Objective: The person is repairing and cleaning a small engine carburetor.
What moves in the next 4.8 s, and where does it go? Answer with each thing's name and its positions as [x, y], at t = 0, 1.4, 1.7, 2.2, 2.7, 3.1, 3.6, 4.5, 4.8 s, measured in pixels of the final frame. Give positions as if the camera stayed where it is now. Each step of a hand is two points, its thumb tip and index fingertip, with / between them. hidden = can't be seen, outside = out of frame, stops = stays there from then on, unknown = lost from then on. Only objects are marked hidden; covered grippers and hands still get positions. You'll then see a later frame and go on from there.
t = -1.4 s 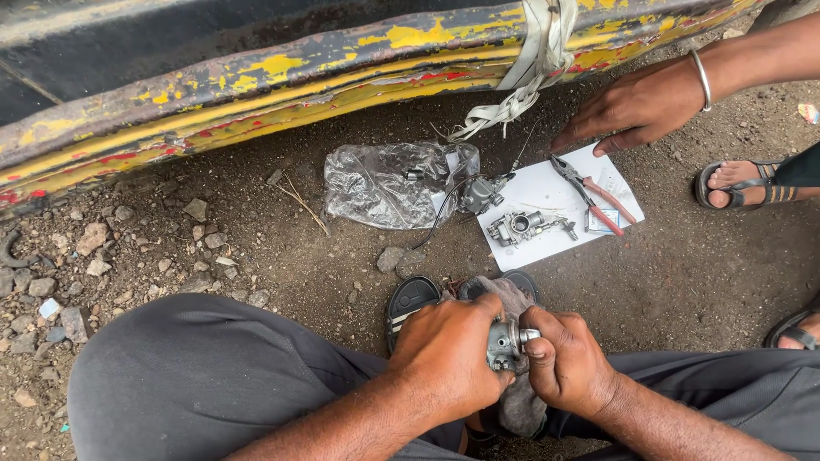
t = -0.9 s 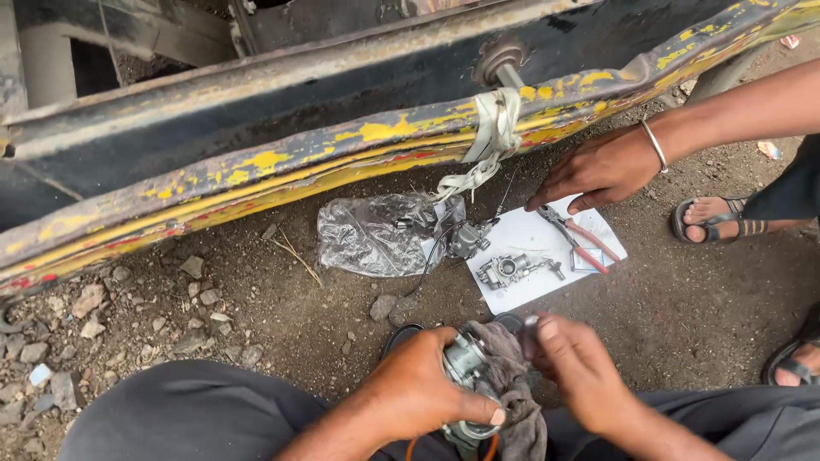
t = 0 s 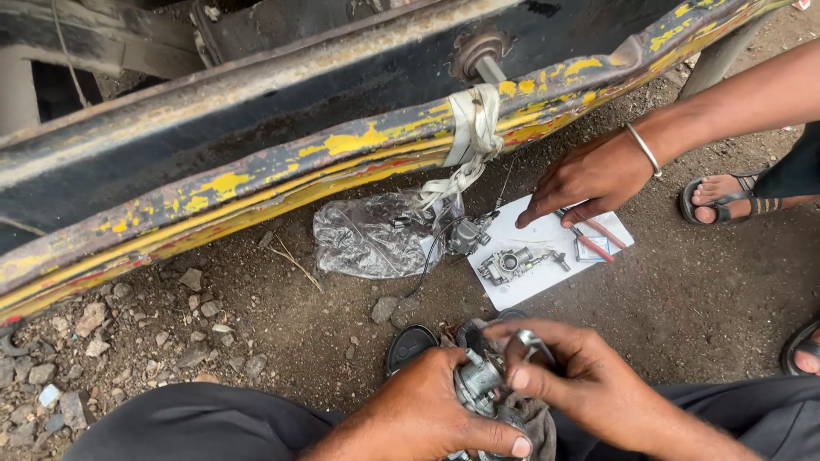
metal carburetor body: [479, 388] [502, 412] [504, 410] [496, 411] [486, 375] [450, 349] [454, 367] [455, 353] [448, 342]
dirty grey rag: [528, 416] [528, 416] [528, 416] [528, 416] [528, 416] [528, 416] [490, 368] [487, 337] [545, 326]
small steel wrench: [530, 344] [526, 379] [525, 376] [519, 383] [497, 377] [487, 374] hidden hidden hidden
left hand: [516, 449]/[506, 392] outside/[518, 425] outside/[515, 429] outside/[503, 414] [507, 425]/[484, 355] [480, 375]/[443, 317] [474, 421]/[460, 353] [453, 390]/[444, 337] [493, 385]/[471, 334]
right hand: [517, 375]/[495, 347] [531, 386]/[520, 382] [529, 383]/[518, 377] [528, 382]/[526, 386] [490, 378]/[488, 360] [506, 407]/[505, 405] [506, 365]/[497, 352] [494, 310]/[486, 302] [606, 119]/[548, 60]

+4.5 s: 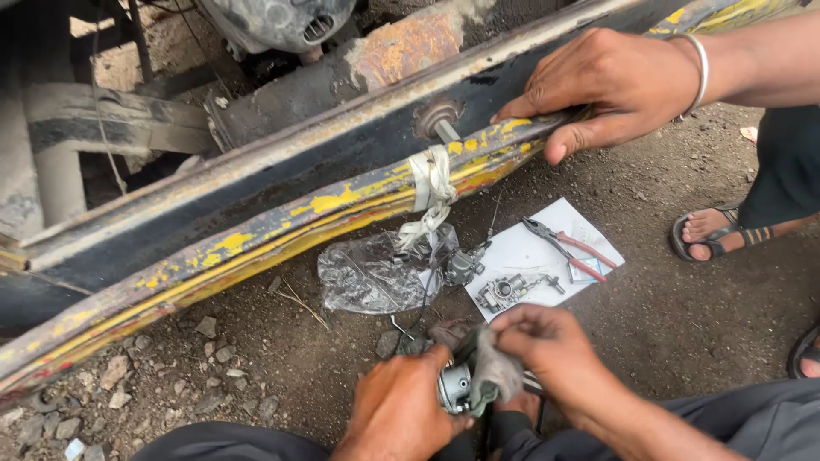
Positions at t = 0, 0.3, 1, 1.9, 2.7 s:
metal carburetor body: [455, 387] [444, 377] [457, 398] [462, 421] [420, 390]
dirty grey rag: [489, 369] [529, 356] [522, 392] [462, 364] [462, 364]
left hand: [454, 423]/[445, 371] [486, 415]/[467, 367] [479, 438]/[483, 404] [469, 425]/[463, 402] [449, 422]/[406, 366]
right hand: [490, 343]/[482, 335] [558, 171]/[505, 126] [549, 178]/[505, 127] [546, 184]/[499, 134] [562, 197]/[521, 153]

